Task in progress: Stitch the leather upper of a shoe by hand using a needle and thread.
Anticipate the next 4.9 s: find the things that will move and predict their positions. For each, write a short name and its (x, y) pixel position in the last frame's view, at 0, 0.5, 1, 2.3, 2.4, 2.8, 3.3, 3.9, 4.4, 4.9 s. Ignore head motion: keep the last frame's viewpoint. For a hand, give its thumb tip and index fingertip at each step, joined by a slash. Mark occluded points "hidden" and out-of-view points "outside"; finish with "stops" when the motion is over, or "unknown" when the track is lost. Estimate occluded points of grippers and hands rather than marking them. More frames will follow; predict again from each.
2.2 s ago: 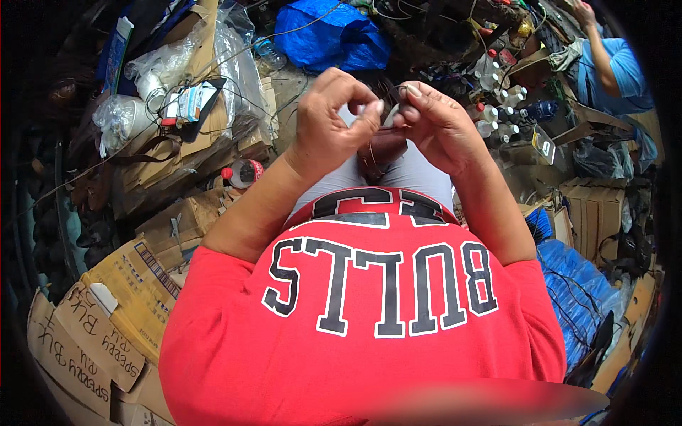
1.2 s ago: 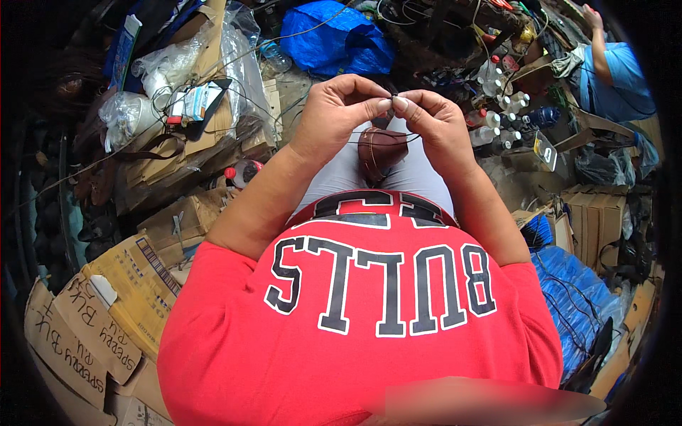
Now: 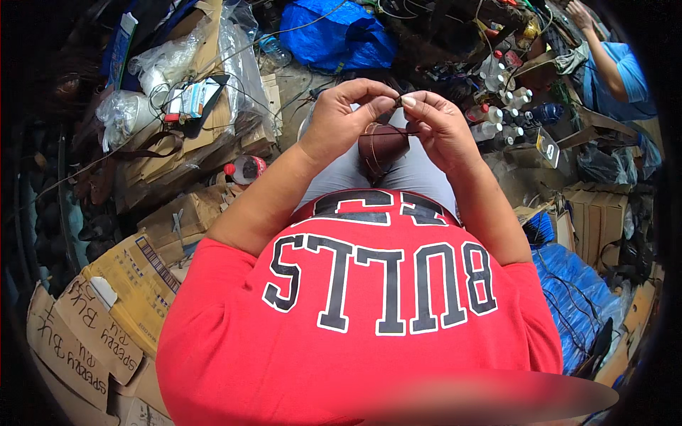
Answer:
brown leather shoe upper: (382, 146) (382, 146) (382, 146) (414, 110) (403, 107) (365, 111) (353, 105) (372, 102) (411, 117) (412, 126)
dark thread with needles: (400, 101) (377, 81) (396, 77) (469, 124) hidden hidden hidden hidden hidden hidden
left hand: (390, 107)/(391, 96) (287, 29)/(293, 33) (220, 26)/(223, 31) (419, 129)/(422, 104) (411, 129)/(412, 104) (354, 111)/(378, 105) (362, 93)/(389, 93) (385, 93)/(400, 102) (418, 92)/(431, 103) (418, 102)/(434, 110)
right hand: (411, 100)/(403, 100) (426, 117)/(421, 122) (505, 142)/(504, 142) (481, 127)/(479, 107) (450, 129)/(451, 110) (395, 126)/(412, 123) (379, 117)/(396, 114) (406, 125)/(412, 119) (440, 124)/(428, 119) (431, 129)/(419, 122)

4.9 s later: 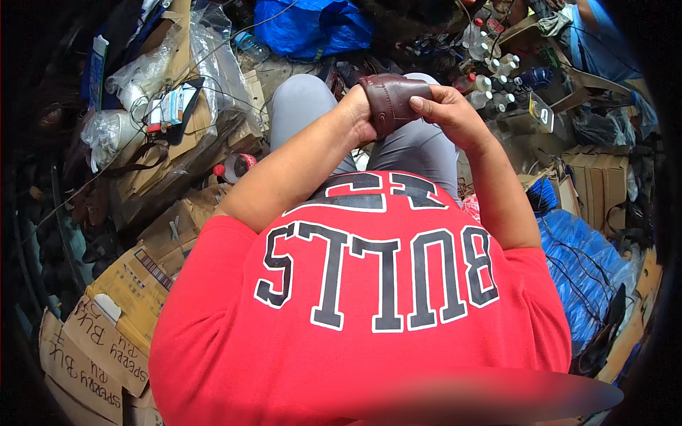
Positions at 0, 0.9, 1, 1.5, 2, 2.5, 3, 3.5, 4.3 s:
brown leather shoe upper: (392, 101) (390, 115) (388, 120) (384, 119) (385, 116) (387, 115) (389, 116) (393, 117) (394, 113)
left hand: (396, 76)/(414, 83) (396, 95)/(406, 103) (396, 99)/(405, 108) (363, 91)/(392, 103) (356, 84)/(393, 99) (364, 84)/(393, 102) (369, 86)/(397, 104) (381, 86)/(403, 104) (382, 84)/(406, 102)
right hand: (412, 101)/(400, 95) (410, 114)/(400, 117) (409, 117)/(400, 121) (413, 114)/(404, 114) (407, 118)/(400, 113) (409, 124)/(402, 121) (410, 119)/(401, 118) (404, 121)/(394, 116) (410, 119)/(405, 116)

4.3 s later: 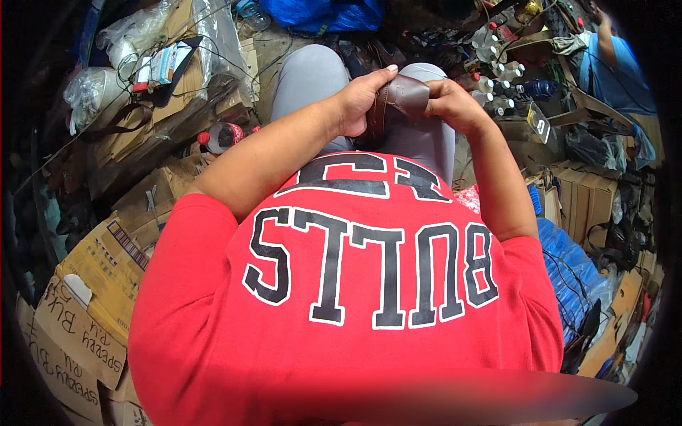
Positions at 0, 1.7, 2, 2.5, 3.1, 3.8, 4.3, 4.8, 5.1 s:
brown leather shoe upper: (401, 99) (394, 84) (394, 86) (395, 84) (385, 83) (384, 86) (380, 83) (380, 77) (380, 76)
dark thread with needles: hidden (443, 97) (415, 94) (407, 99) (398, 95) (395, 100) (373, 92) (375, 80) (377, 80)
left hand: (395, 68)/(416, 90) (407, 92)/(415, 81) (399, 105)/(413, 86) (400, 105)/(415, 84) (376, 91)/(383, 86) (377, 94)/(387, 89) (374, 94)/(382, 89) (360, 85)/(365, 78) (356, 83)/(365, 76)
right hand: (416, 108)/(411, 104) (624, 119)/(627, 112) (430, 103)/(426, 93) (419, 104)/(416, 97) (408, 98)/(404, 94) (406, 102)/(401, 96) (389, 99)/(391, 96) (382, 72)/(386, 77) (379, 73)/(380, 78)

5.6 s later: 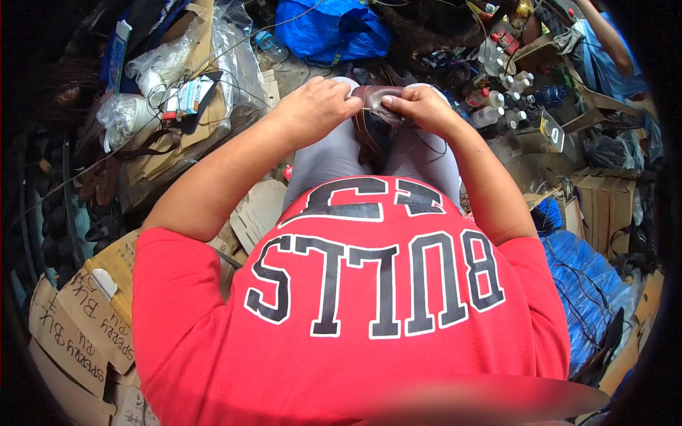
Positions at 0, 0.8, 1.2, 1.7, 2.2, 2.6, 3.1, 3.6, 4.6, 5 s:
brown leather shoe upper: (378, 106) (383, 130) (385, 154) (372, 133) (369, 144) (375, 147) (369, 128) (350, 124) (356, 119) (360, 119)
dark thread with needles: (367, 109) (265, 122) (355, 126) (422, 136) (467, 75) (519, 97) (500, 127) (399, 107) (397, 112) (400, 117)
left hand: (335, 111)/(345, 105) (117, 118)/(123, 112) (163, 150)/(154, 134) (353, 107)/(364, 111) (377, 115)/(401, 109) (367, 128)/(411, 121) (368, 120)/(410, 103) (347, 105)/(379, 100) (348, 87)/(379, 95) (358, 88)/(382, 98)
right hand: (383, 101)/(386, 108) (404, 110)/(406, 117) (402, 136)/(405, 144) (430, 141)/(434, 138) (492, 47)/(483, 39) (554, 70)/(549, 71) (545, 110)/(542, 100) (411, 104)/(406, 101) (396, 116)/(390, 113) (396, 123)/(379, 112)

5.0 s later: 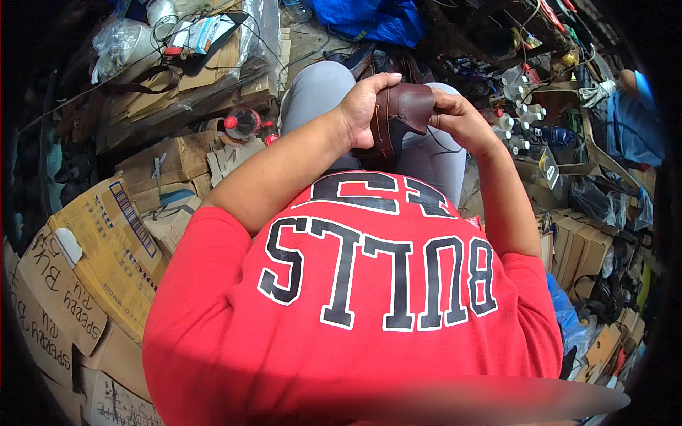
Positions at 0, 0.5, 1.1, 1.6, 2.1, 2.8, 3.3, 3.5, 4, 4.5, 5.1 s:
brown leather shoe upper: (402, 111) (390, 110) (378, 118) (397, 111) (377, 109) (384, 118) (384, 118) (386, 128) (426, 119) (421, 110) (409, 110)
dark thread with needles: (435, 119) (439, 127) (378, 102) (411, 99) (474, 107) (457, 113) (413, 155) (413, 155) (413, 155) (413, 155) (434, 113)
left hand: (397, 75)/(417, 93) (391, 75)/(414, 91) (397, 77)/(408, 88) (410, 76)/(425, 91) (382, 103)/(385, 120) (349, 82)/(318, 95) (336, 109)/(337, 79) (354, 140)/(376, 86) (402, 128)/(428, 88) (404, 110)/(421, 80) (404, 102)/(415, 82)
right hand: (423, 122)/(409, 106) (444, 102)/(445, 88) (391, 108)/(391, 95) (472, 57)/(468, 59) (651, 160)/(643, 123) (531, 137)/(541, 147) (493, 175)/(496, 162) (436, 142)/(456, 111) (429, 129)/(457, 99) (437, 103)/(445, 92) (447, 121)/(446, 115)

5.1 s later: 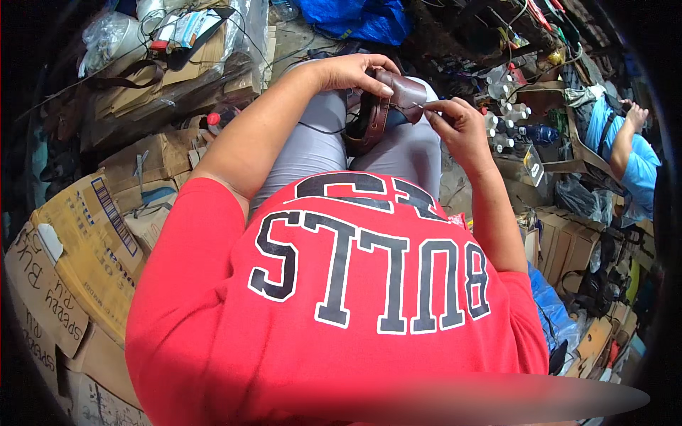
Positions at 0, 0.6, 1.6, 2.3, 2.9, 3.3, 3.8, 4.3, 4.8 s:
brown leather shoe upper: (392, 103) (394, 105) (373, 100) (373, 104) (369, 106) (370, 105) (373, 103) (365, 104) (357, 105)
dark thread with needles: (418, 108) (409, 113) (379, 106) (306, 78) (314, 91) (364, 108) (367, 108) (360, 111) (358, 111)
left hand: (387, 97)/(399, 78) (392, 103)/(402, 83) (371, 102)/(375, 77) (167, 44)/(200, 18) (210, 35)/(228, 19) (346, 104)/(356, 100) (351, 103)/(360, 100) (334, 112)/(349, 107) (337, 104)/(350, 102)
right hand: (430, 116)/(430, 110) (421, 122)/(417, 115) (391, 113)/(397, 106) (400, 119)/(395, 109) (406, 129)/(386, 113) (398, 112)/(386, 107) (399, 114)/(385, 106) (399, 123)/(378, 111) (387, 121)/(374, 111)

